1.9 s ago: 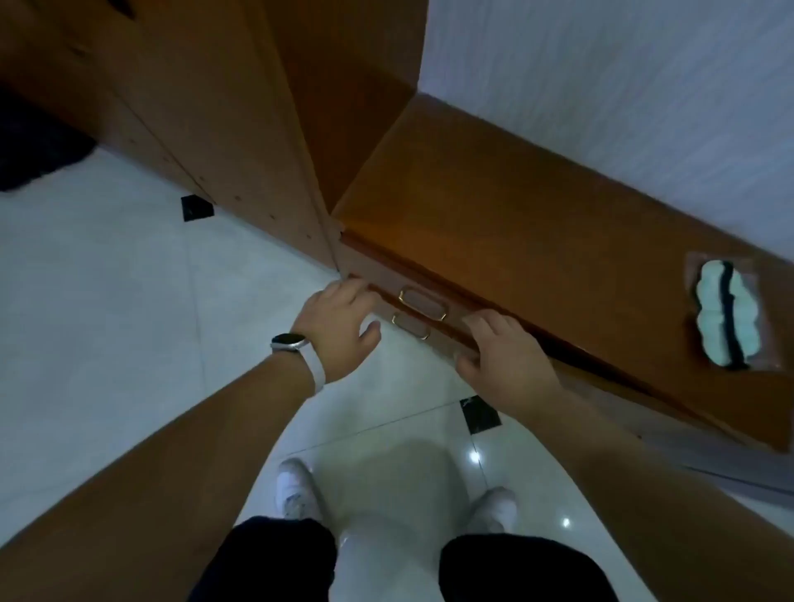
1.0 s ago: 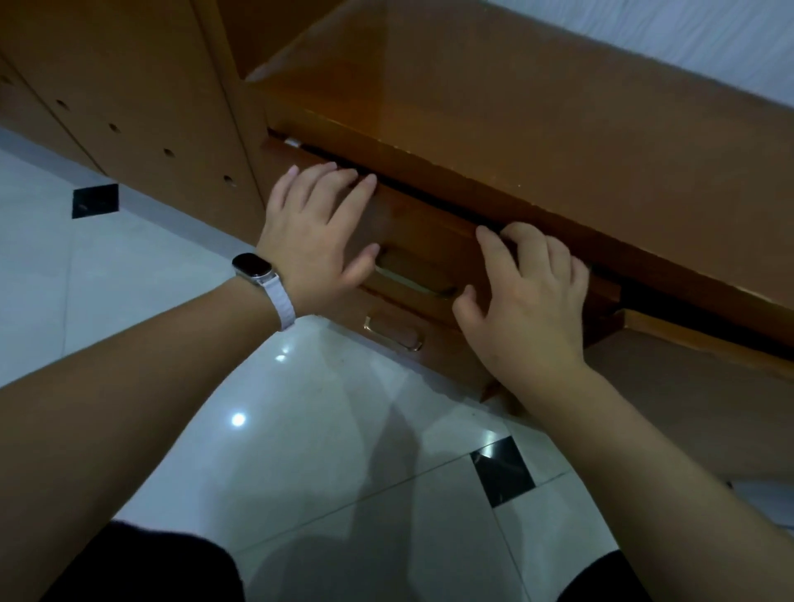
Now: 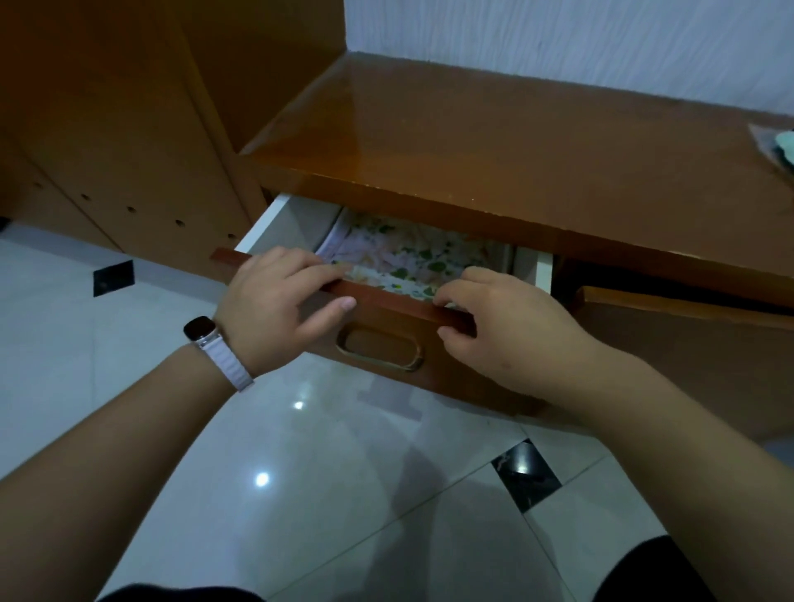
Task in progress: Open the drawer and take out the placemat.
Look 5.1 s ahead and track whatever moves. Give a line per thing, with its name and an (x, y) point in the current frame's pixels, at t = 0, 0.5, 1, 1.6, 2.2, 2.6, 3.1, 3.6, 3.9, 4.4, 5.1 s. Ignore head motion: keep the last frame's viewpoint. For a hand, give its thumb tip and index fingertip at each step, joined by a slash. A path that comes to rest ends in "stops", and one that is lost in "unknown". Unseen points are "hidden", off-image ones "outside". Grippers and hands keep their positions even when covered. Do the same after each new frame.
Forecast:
wooden drawer with metal handle: (387, 292) (372, 321) (370, 328) (363, 346) (373, 349) stops
peach lily and green leaf placemat: (416, 258) (416, 258) (416, 258) (416, 258) (416, 258) (416, 258) (383, 298) (378, 314) (380, 321) (380, 322) (381, 299)
left hand: (347, 295)/(338, 268) (322, 337)/(310, 309) (317, 348)/(301, 322) (300, 385)/(284, 358) (361, 274)/(348, 260) (338, 227)/(331, 220) (331, 275)/(301, 256) (329, 309)/(296, 293) (333, 320)/(293, 300) (322, 336)/(278, 317) (301, 304)/(297, 290)
right hand: (431, 316)/(421, 286) (426, 388)/(428, 359) (416, 391)/(422, 375) (397, 445)/(402, 419) (427, 318)/(438, 285) (438, 296)/(467, 278) (413, 340)/(468, 353) (399, 336)/(456, 354) (412, 358)/(460, 358) (414, 364)/(457, 357) (432, 342)/(484, 311)

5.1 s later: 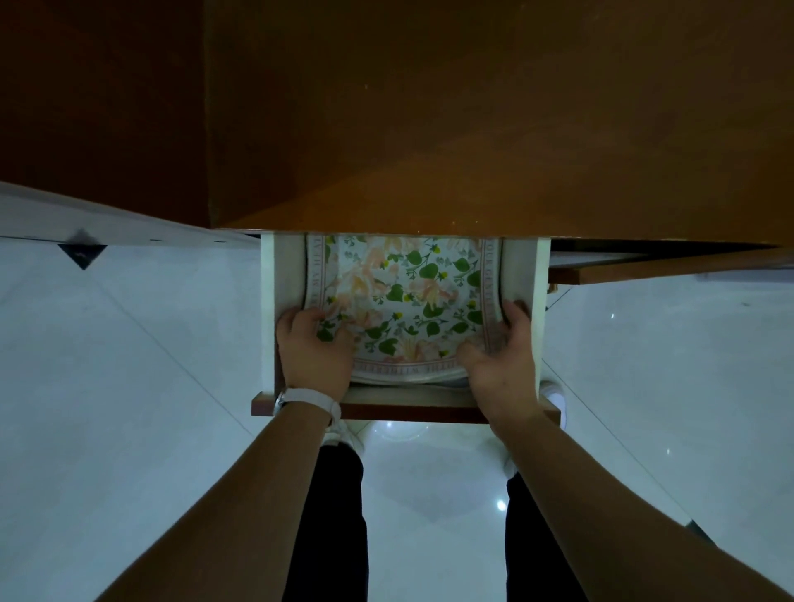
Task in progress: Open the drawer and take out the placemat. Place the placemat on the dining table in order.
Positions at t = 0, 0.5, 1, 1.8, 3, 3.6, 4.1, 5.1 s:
peach lily and green leaf placemat: (403, 302) (403, 299) (402, 300) (391, 291) (393, 299) (393, 330) (403, 417) hidden
stack of floral placemats: (403, 310) (403, 307) (402, 307) (388, 301) (393, 308) (392, 345) (402, 500) hidden
left hand: (342, 332)/(329, 314) (344, 325)/(296, 299) (331, 326)/(306, 316) (335, 326)/(293, 301) (324, 320)/(295, 280) (307, 374)/(280, 315) (239, 554)/(177, 451) unknown
right hand: (459, 347)/(494, 300) (474, 330)/(513, 297) (481, 356)/(501, 310) (445, 335)/(489, 305) (459, 342)/(482, 314) (481, 383)/(504, 349) (585, 569)/(622, 501) unknown

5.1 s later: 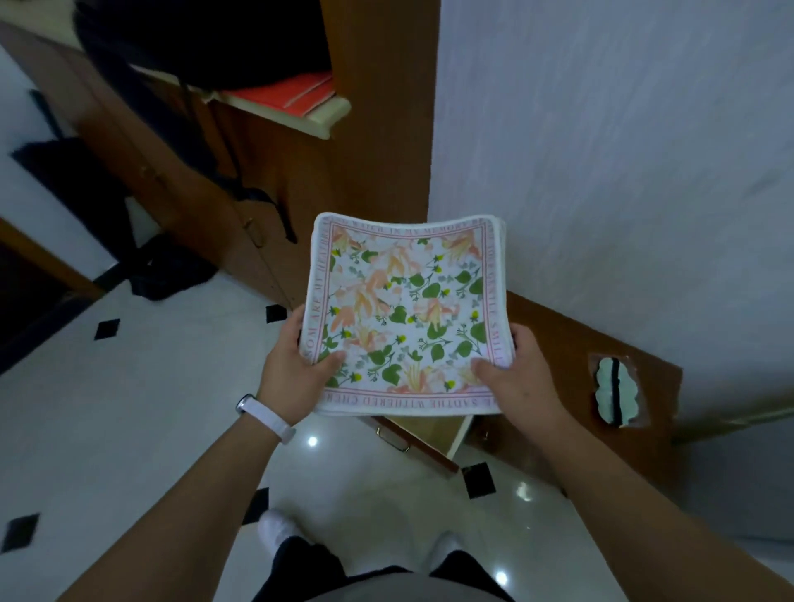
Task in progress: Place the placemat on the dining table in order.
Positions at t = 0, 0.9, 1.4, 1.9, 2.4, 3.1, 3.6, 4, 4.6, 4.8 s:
peach lily and green leaf placemat: (406, 317) outside outside outside hidden hidden hidden hidden hidden hidden
stack of floral placemats: (406, 320) outside outside outside hidden hidden hidden hidden hidden hidden
left hand: (342, 354)/(321, 308) outside outside outside unknown
right hand: (475, 360)/(491, 331) outside outside outside unknown

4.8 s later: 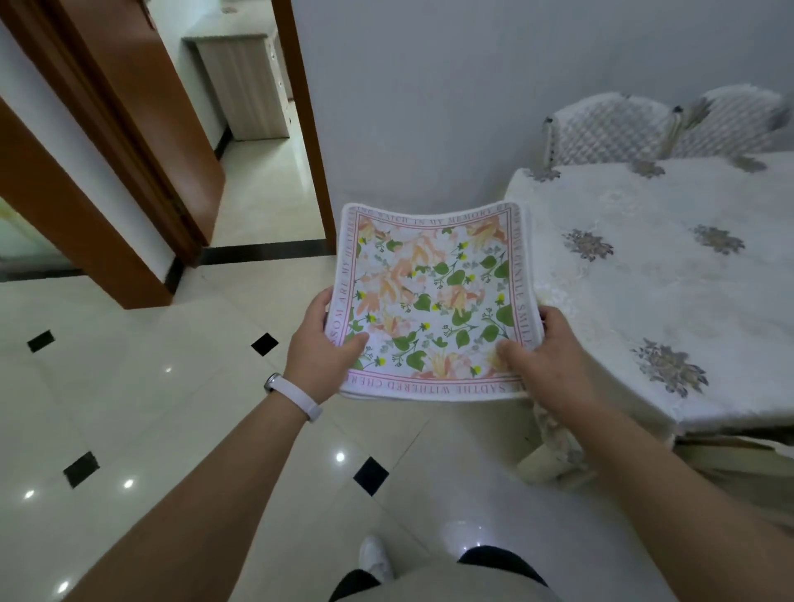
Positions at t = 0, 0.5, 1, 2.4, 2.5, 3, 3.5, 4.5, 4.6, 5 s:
peach lily and green leaf placemat: (432, 304) (490, 262) (571, 199) (591, 240) (590, 242) (590, 242) (592, 242) (628, 263) (638, 280) (710, 402)
stack of floral placemats: (432, 308) (489, 268) (568, 205) (588, 245) stops
left hand: (366, 334)/(345, 291) (432, 276)/(423, 238) (520, 204)/(518, 174) (553, 221)/(564, 212) (553, 221)/(565, 213) (570, 211)/(575, 208) (573, 212)/(582, 207) (610, 234)/(624, 228) (621, 248)/(637, 240) (693, 346)/(723, 342)
right hand: (500, 342)/(519, 314) (545, 304)/(565, 287) (610, 239)/(628, 230) (586, 274)/(604, 289) (582, 278)/(600, 292) (598, 274)/(609, 292) (606, 277)/(631, 286) (634, 307)/(665, 309) (639, 326)/(675, 332) (702, 470)/(766, 507)

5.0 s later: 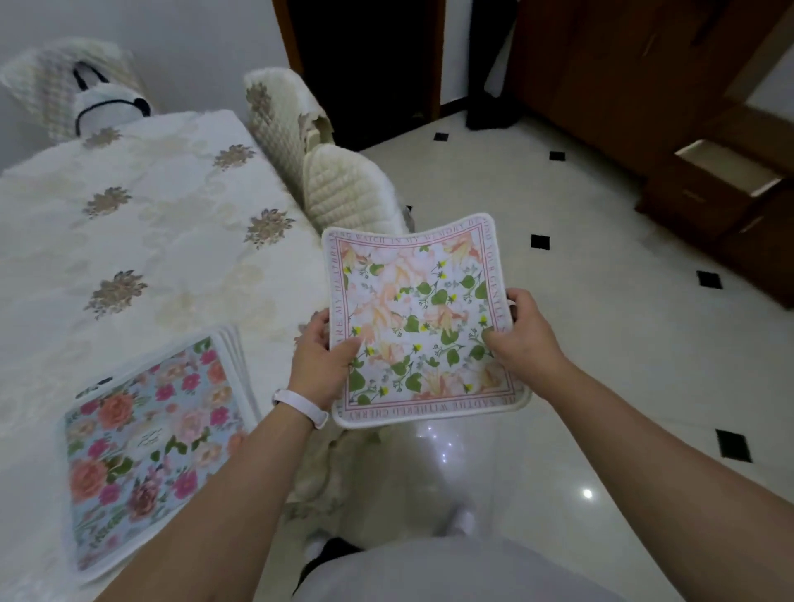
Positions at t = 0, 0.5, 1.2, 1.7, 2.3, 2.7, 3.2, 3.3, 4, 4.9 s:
peach lily and green leaf placemat: (419, 323) (547, 282) (541, 129) (528, 88) (451, 45) (382, 30) (323, 32) (314, 32) (265, 35) (205, 114)
left hand: (361, 333)/(349, 310) (492, 275)/(485, 252) (496, 130)/(493, 113) (491, 90)/(487, 78) (421, 57)/(410, 51) (356, 42)/(347, 36) (303, 48)/(294, 44) (296, 48)/(287, 43) (269, 49)/(256, 47) (221, 133)/(209, 142)
right hand: (486, 331)/(495, 294) (612, 309)/(626, 279) (592, 143)/(603, 121) (570, 98)/(575, 80) (487, 42)/(485, 27) (413, 24)/(409, 7) (348, 22)/(341, 10) (336, 23)/(329, 11) (274, 29)/(261, 21) (202, 96)/(189, 93)

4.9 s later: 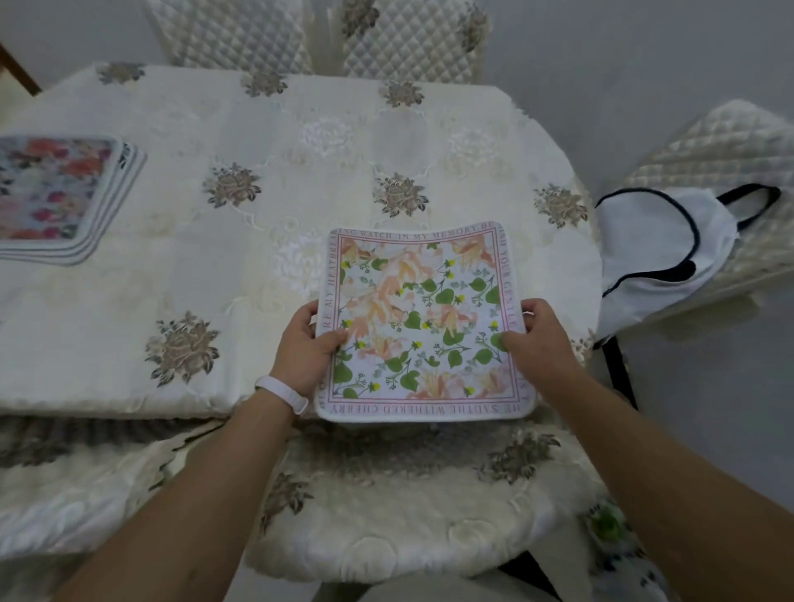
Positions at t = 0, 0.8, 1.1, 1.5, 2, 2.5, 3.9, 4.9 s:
peach lily and green leaf placemat: (421, 321) (400, 330) (400, 330) (401, 331) (399, 332) (399, 334) (396, 338) (408, 347)
left hand: (344, 331)/(332, 307) (335, 340)/(322, 318) (341, 344)/(315, 317) (397, 316)/(390, 287) (396, 278)/(387, 250) (378, 304)/(357, 273) (357, 399)/(340, 350) (318, 531)/(283, 480)
right hand: (498, 334)/(509, 312) (467, 344)/(475, 330) (461, 337)/(473, 305) (393, 341)/(395, 301) (387, 297)/(396, 258) (428, 308)/(454, 274) (447, 397)/(466, 349) (404, 460)/(390, 408)

